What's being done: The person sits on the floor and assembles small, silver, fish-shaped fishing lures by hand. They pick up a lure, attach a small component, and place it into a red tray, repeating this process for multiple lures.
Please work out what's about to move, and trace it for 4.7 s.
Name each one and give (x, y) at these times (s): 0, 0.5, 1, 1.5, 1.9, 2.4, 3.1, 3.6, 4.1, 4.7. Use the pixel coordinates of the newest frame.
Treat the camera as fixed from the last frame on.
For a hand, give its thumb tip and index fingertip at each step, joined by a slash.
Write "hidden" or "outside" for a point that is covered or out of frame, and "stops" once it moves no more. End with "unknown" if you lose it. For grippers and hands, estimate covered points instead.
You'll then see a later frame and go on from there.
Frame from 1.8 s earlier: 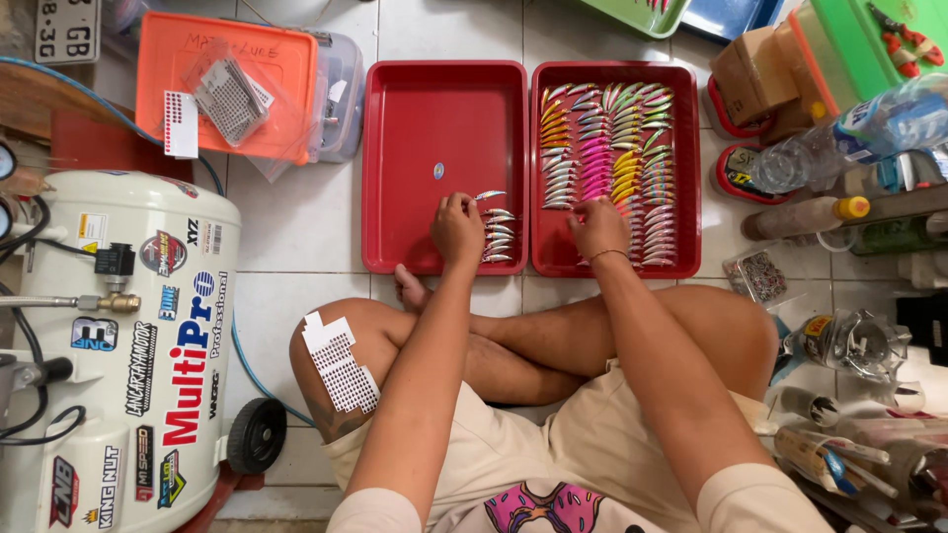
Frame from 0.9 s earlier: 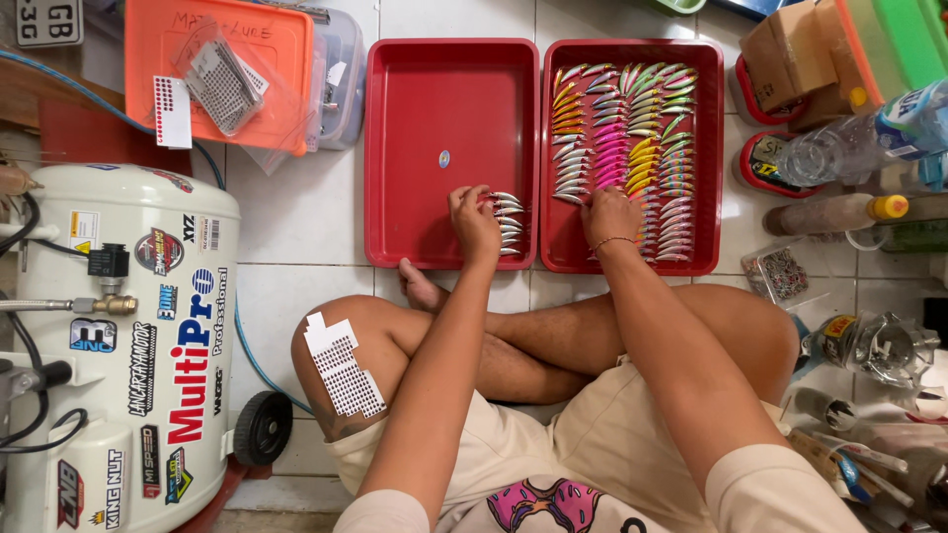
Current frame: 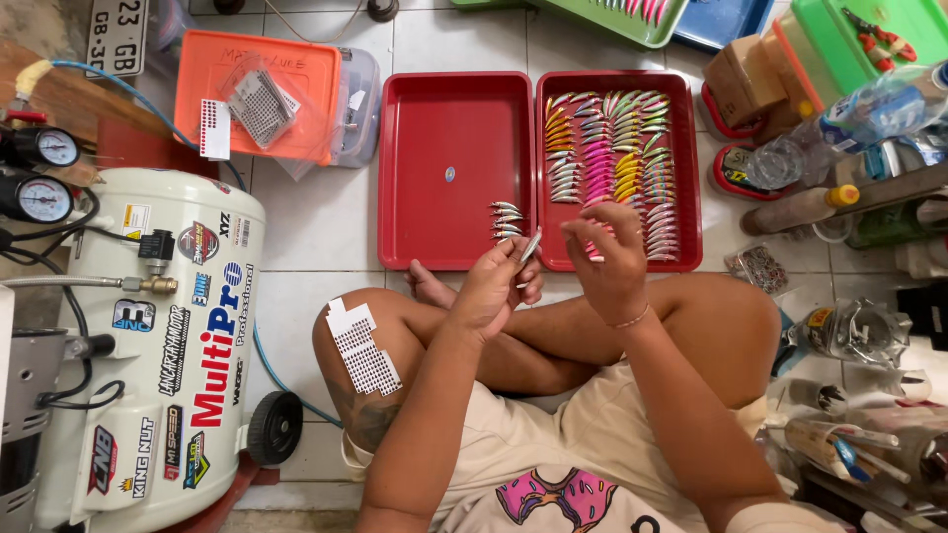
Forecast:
small silver fishing lure: (530, 246) (510, 233) (513, 226) (512, 229) (512, 229) (512, 227) (513, 228) hidden hidden (538, 219)
left hand: (526, 241)/(536, 252) (468, 225)/(452, 217) (477, 253)/(465, 242) (478, 261)/(471, 250) (481, 260)/(475, 243) (484, 259)/(479, 239) (486, 253)/(483, 237) (482, 252)/(479, 234) (489, 227)/(484, 225) (452, 220)/(453, 221)
right hand: (570, 226)/(568, 223) (582, 216)/(571, 197) (513, 237)/(520, 225) (514, 245)/(515, 221) (515, 244)/(516, 224) (515, 242)/(514, 222) (515, 245)/(517, 225) (518, 238)/(524, 227) (523, 236)/(542, 218) (536, 222)/(545, 226)

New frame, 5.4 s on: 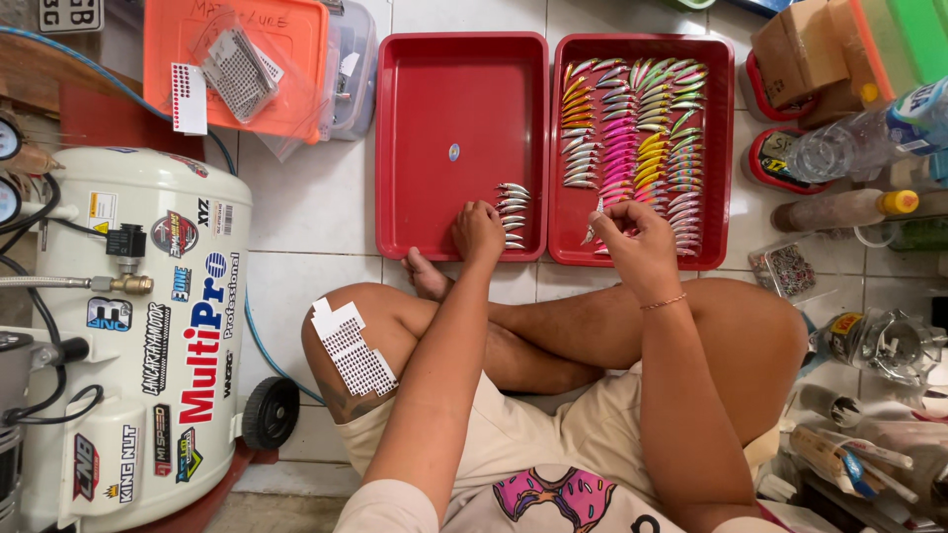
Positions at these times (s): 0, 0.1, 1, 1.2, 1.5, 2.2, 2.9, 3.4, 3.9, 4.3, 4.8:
small silver fishing lure: (594, 222) (594, 220) (590, 218) (592, 218) (598, 216) (589, 260) (535, 225) (541, 229) (544, 233) (537, 229) (553, 240)
left hand: (493, 214)/(491, 216) (491, 212)/(489, 215) (494, 214)/(493, 216) (492, 212)/(490, 214) (458, 193)/(457, 194) (557, 277)/(595, 290) (536, 238)/(547, 223) (546, 244)/(552, 226) (548, 246)/(549, 227) (544, 242)/(546, 224) (561, 252)/(560, 241)
right hand: (594, 219)/(599, 222) (592, 220)/(598, 223) (589, 216)/(594, 220) (590, 216)/(595, 220) (597, 213)/(601, 218) (592, 261)/(593, 258) (586, 233)/(594, 206) (566, 230)/(578, 224) (563, 237)/(574, 227) (563, 237)/(569, 232) (557, 244)/(569, 233)

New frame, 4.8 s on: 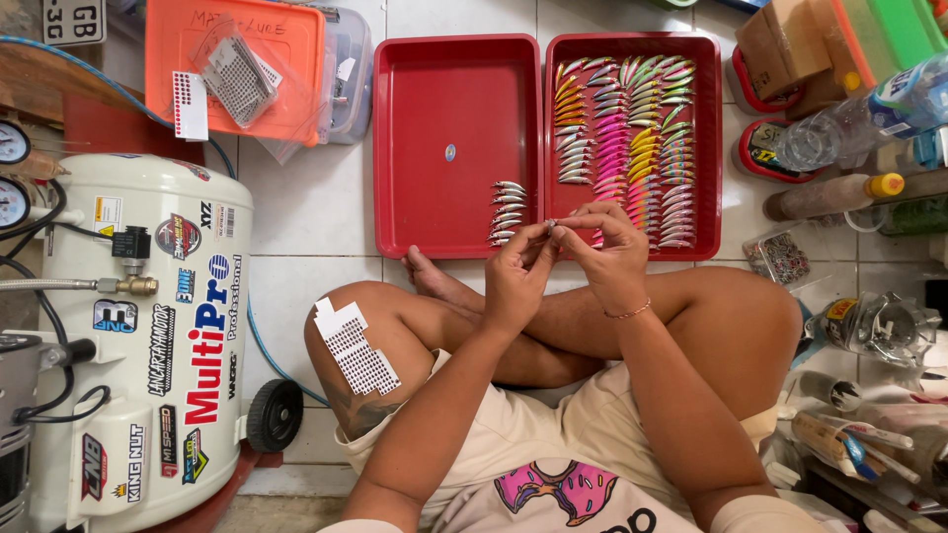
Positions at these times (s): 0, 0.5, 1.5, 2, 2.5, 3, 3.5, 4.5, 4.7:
small silver fishing lure: (550, 227) (553, 228) (548, 227) (528, 219) (538, 221) (549, 221) (549, 226) (534, 217) (537, 217)
left hand: (558, 237)/(557, 227) (559, 239)/(558, 225) (562, 240)/(562, 229) (537, 225)/(539, 212) (540, 227)/(546, 208) (556, 237)/(555, 215) (552, 238)/(552, 224) (541, 226)/(541, 213) (539, 225)/(526, 206)
right hand: (554, 230)/(565, 219) (555, 231)/(569, 220) (569, 229)/(567, 226) (559, 225)/(563, 221) (570, 214)/(568, 211) (555, 227)/(560, 221) (553, 234)/(561, 226) (548, 239)/(554, 226) (555, 228)/(557, 223)

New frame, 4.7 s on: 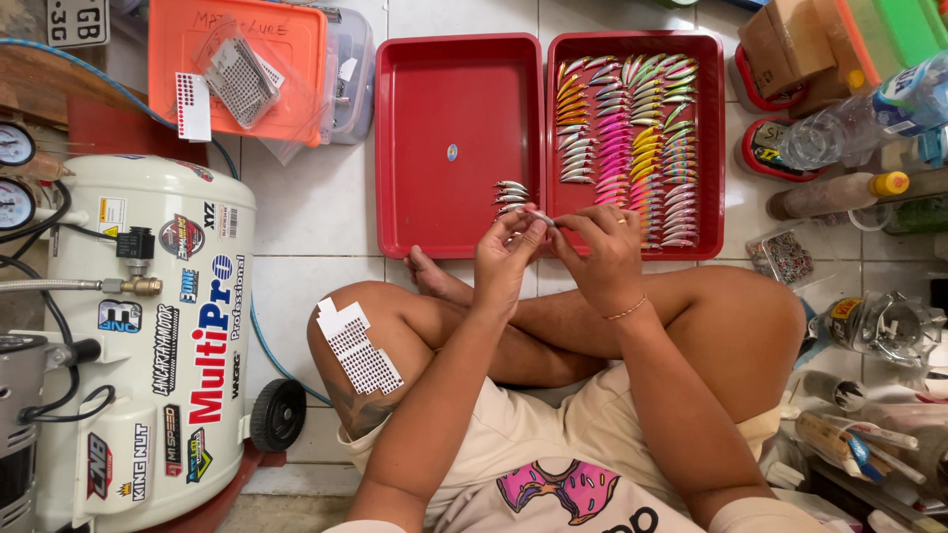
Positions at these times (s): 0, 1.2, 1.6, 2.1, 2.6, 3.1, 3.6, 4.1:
white sheet of lure eye stickers: (358, 348) (358, 348) (358, 348) (354, 336) (432, 277) (549, 229) (542, 224) (545, 221)
small silver fishing lure: (539, 216) (506, 170) (513, 177) stops
left hand: (541, 223)/(529, 205) (492, 171)/(492, 170) (492, 178)/(496, 172) (397, 331)/(337, 320) (437, 287)/(433, 273) (569, 228)/(574, 233) (557, 232)/(549, 242) (558, 234)/(550, 249)
right hand: (557, 227)/(559, 222) (686, 186)/(666, 187) (662, 185)/(642, 219) (541, 265)/(549, 281) (544, 237)/(537, 255) (576, 220)/(581, 205) (562, 225)/(563, 218) (565, 223)/(565, 220)

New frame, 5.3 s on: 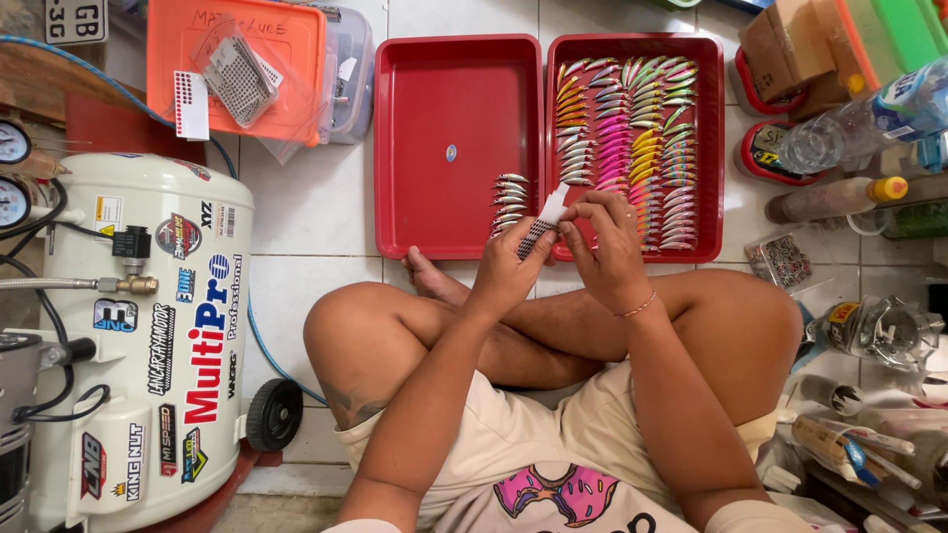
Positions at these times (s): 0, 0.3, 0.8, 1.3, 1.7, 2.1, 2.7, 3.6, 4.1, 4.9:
left hand: (554, 233)/(555, 239) (554, 232)/(551, 242) (553, 229)/(549, 246) (545, 220)/(553, 235) (550, 229)/(555, 246) (547, 224)/(553, 240) (538, 219)/(543, 230) (555, 227)/(552, 240) stops
right hand: (567, 221)/(567, 219) (559, 222)/(561, 214) (558, 221)/(560, 211) (583, 208)/(591, 202) (561, 214)/(567, 212) (577, 213)/(577, 208) (595, 205)/(595, 205) (561, 223)/(565, 205) (562, 224)/(577, 199) (567, 230)/(569, 212)

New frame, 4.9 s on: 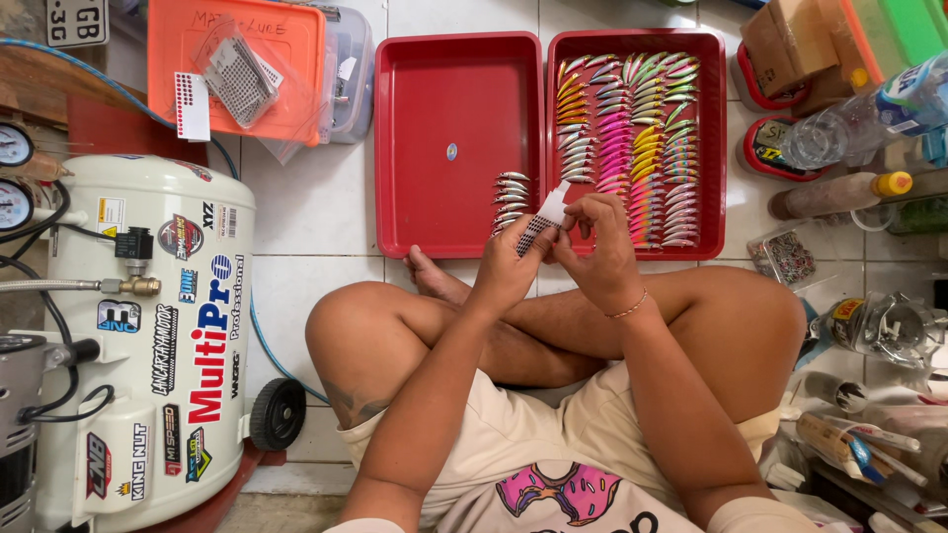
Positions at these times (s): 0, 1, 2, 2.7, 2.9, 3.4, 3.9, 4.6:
white sheet of lure eye stickers: (544, 221) (542, 213) (544, 218) (335, 372) stops
small silver fishing lure: (578, 179) (578, 179) (578, 179) (578, 179) (578, 179) (565, 176) (547, 177) (532, 230)
left hand: (552, 223)/(555, 236) (550, 216)/(555, 224) (549, 228)/(542, 226) (340, 376)/(290, 354) (327, 372)/(263, 360) (408, 336)/(388, 318) (524, 209)/(507, 192) (538, 227)/(556, 225)
right hand: (567, 227)/(569, 209) (563, 222)/(583, 205) (561, 223)/(585, 202) (603, 161)/(607, 154) (585, 187)/(593, 186) (588, 184)/(598, 180) (579, 176)/(581, 168) (586, 218)/(584, 209)

